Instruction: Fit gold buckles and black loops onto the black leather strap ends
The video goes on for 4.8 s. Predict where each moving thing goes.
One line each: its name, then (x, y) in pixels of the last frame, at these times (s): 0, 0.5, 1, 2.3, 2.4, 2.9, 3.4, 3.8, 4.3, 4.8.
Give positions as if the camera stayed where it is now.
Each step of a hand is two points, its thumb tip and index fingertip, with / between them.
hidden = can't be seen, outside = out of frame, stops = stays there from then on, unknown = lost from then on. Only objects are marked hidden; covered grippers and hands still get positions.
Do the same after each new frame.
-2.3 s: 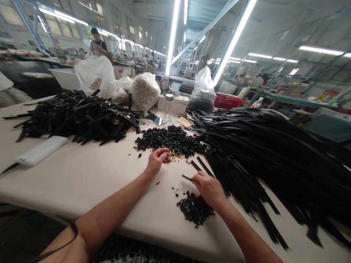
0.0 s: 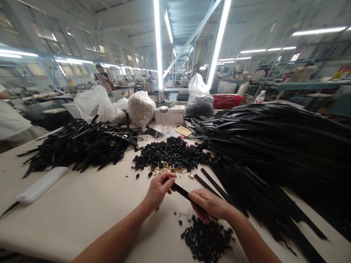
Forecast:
left hand: (175, 179)/(175, 176) (175, 178)/(172, 171) (177, 180)/(175, 170) (175, 178)/(175, 187) (175, 178)/(175, 187) (180, 185)/(178, 187) (178, 182)/(177, 176) (177, 183)/(177, 175) (178, 181)/(178, 179) (180, 185)/(178, 186)
right hand: (188, 193)/(197, 210) (185, 192)/(184, 187) (183, 189)/(185, 190) (184, 193)/(184, 181) (184, 193)/(183, 181) (185, 190)/(187, 197) (191, 186)/(186, 183) (186, 191)/(185, 183) (187, 192)/(190, 193) (186, 191)/(187, 184)

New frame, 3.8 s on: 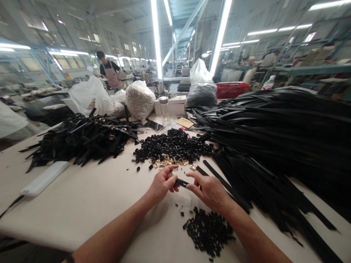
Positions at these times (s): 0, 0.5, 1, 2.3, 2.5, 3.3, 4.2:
black leather strap: (185, 185) (188, 182) (190, 181) (184, 196) (184, 197) (185, 194) (190, 185)
left hand: (179, 175)/(178, 167) (179, 174)/(180, 171) (181, 177)/(179, 179) (172, 170)/(173, 165) (172, 170)/(172, 166) (173, 171)/(173, 165) (181, 182)/(182, 167)
right hand: (188, 183)/(187, 175) (189, 184)/(192, 185) (188, 183)/(189, 176) (184, 192)/(180, 172) (184, 191)/(180, 173) (189, 192)/(181, 174) (182, 185)/(181, 184)

